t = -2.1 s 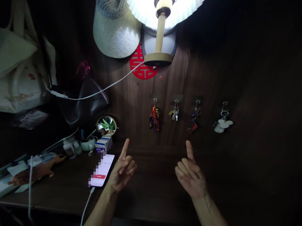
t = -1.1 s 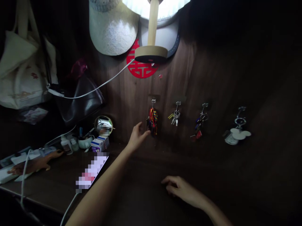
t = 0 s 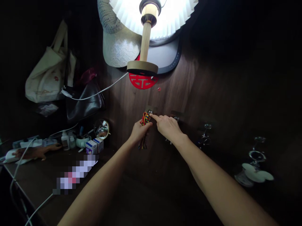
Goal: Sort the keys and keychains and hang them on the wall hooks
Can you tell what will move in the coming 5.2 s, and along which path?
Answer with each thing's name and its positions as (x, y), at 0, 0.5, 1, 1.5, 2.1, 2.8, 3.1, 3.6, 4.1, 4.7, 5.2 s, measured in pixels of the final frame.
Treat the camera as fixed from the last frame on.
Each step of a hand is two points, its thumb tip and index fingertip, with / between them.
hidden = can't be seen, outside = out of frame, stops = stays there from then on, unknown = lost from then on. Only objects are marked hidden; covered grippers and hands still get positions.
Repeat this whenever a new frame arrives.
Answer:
key bunch with multicolored cords: (145, 123) (119, 168) (105, 176) stops
bunch of metal keys: (171, 133) (171, 133) (171, 133) (171, 131) (171, 129) (154, 162) (148, 174) (131, 189) stops
key bunch with red tag and blue fob: (203, 139) (203, 139) (203, 139) (203, 139) (203, 139) (203, 139) (203, 139) (203, 139) (202, 146) (202, 142) (155, 199)
left hand: (152, 122)/(150, 123) (118, 175)/(118, 172) (176, 140)/(166, 126) (177, 133)/(173, 128) (181, 135)/(178, 133) unknown
right hand: (159, 121)/(151, 115) (192, 127)/(185, 120) (189, 129)/(180, 120) (189, 129)/(178, 121) (191, 130)/(179, 121) (190, 131)/(178, 121) (211, 138)/(200, 125) (220, 154)/(210, 145) (225, 154)/(210, 149) (228, 143)/(212, 129) (288, 171)/(282, 158)

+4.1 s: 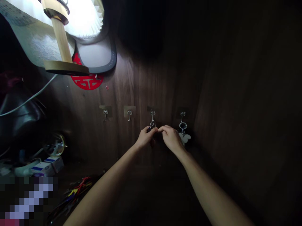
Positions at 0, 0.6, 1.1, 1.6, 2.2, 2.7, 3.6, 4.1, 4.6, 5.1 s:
key bunch with red tag and blue fob: (152, 130) (149, 127) (122, 189) hidden hidden hidden (102, 202) stops
keychain with white mouse-shaped charm: (184, 136) (184, 136) (184, 136) (182, 137) (183, 133) (163, 171) (135, 201) (137, 199) stops
left hand: (158, 128)/(155, 131) (159, 127)/(154, 133) (134, 183)/(136, 171) (192, 133)/(185, 130) (196, 133)/(191, 131) (175, 172)/(170, 166) (82, 188)/(87, 184) (79, 173)/(83, 179) (50, 168)/(55, 192) (45, 169)/(54, 192)
right hand: (164, 131)/(156, 131) (164, 122)/(154, 115) (193, 130)/(191, 123) (195, 129)/(187, 130) (194, 125)/(184, 116) (191, 125)/(183, 116) (129, 182)/(125, 180) (107, 174)/(108, 177) (122, 165)/(106, 189) (122, 168)/(108, 193)

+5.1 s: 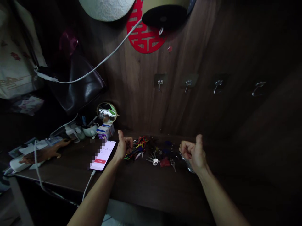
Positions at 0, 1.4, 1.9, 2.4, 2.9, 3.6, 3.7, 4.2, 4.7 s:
bunch of metal keys: (154, 153) hidden hidden hidden (160, 152) stops
small yellow keys on ring: hidden hidden hidden (160, 150) (175, 131) (183, 98) stops
left hand: (120, 131)/(131, 148) (160, 152)/(161, 151) (160, 151)/(160, 150) (157, 147)/(158, 147) (158, 148)/(160, 152) stops
right hand: (199, 135)/(185, 153) (164, 155)/(163, 155) (164, 153)/(164, 153) (169, 150)/(167, 152) (182, 127)/(180, 129) (188, 91)/(188, 95) (188, 92)/(188, 96) (188, 112)/(186, 114) (176, 141)/(174, 141)

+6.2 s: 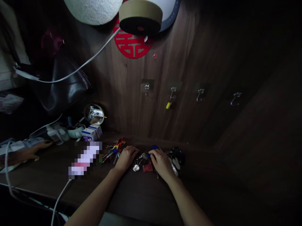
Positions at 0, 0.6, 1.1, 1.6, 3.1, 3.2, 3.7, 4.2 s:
bunch of metal keys: (142, 157) (143, 154) (145, 153) (142, 150) (142, 149) stops
left hand: (138, 152)/(140, 153) (140, 154)/(144, 151) (147, 159)/(147, 151) (142, 150)/(140, 150) (141, 149)/(144, 149) (141, 150)/(145, 149) (141, 151)/(143, 151) (140, 148)/(144, 149)
right hand: (152, 155)/(148, 155) (147, 150)/(146, 151) (148, 147)/(148, 151) (146, 147)/(145, 151) (149, 148)/(148, 146) (149, 147)/(149, 146) (151, 145)/(151, 145) (148, 147)/(149, 148)

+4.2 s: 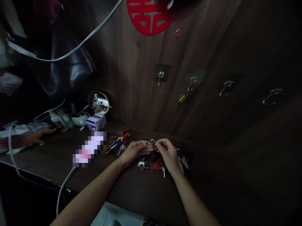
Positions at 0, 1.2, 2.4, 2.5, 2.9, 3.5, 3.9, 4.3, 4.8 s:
bunch of metal keys: (152, 144) (150, 146) (150, 146) (149, 147) (147, 146) (149, 148) (149, 147) (145, 152) (145, 152)
small dark key on ring: hidden hidden hidden hidden hidden hidden (151, 144) (184, 111) (188, 96)
left hand: (148, 143)/(151, 144) (149, 144)/(151, 145) (150, 148)/(149, 141) (149, 146)/(148, 143) (144, 140)/(143, 138) (148, 145)/(149, 144) (148, 144)/(148, 145) stops
right hand: (156, 143)/(157, 143) (155, 146)/(153, 143) (153, 149)/(152, 146) (152, 149)/(151, 146) (152, 149)/(151, 147) (152, 149)/(151, 148) (156, 146)/(154, 148) (190, 109)/(187, 112) (192, 94)/(190, 96)

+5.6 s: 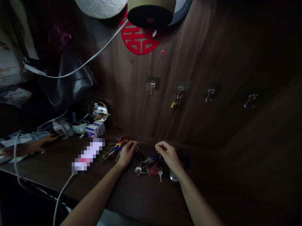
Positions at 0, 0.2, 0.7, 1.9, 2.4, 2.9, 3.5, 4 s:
bunch of metal keys: (139, 158) (139, 158) (142, 155) (144, 149) stops
left hand: (138, 144)/(139, 144) (135, 143)/(136, 143) (142, 149)/(145, 148) (142, 148)/(142, 146) (141, 146)/(144, 145) (140, 151)/(144, 144) (144, 155)/(146, 143) (144, 155)/(145, 143)
right hand: (156, 146)/(156, 148) (149, 154)/(147, 156) (147, 154)/(146, 156) (148, 148)/(147, 148) (148, 148)/(149, 149) (150, 146)/(151, 147) (150, 147)/(151, 147) (148, 149)/(150, 146)

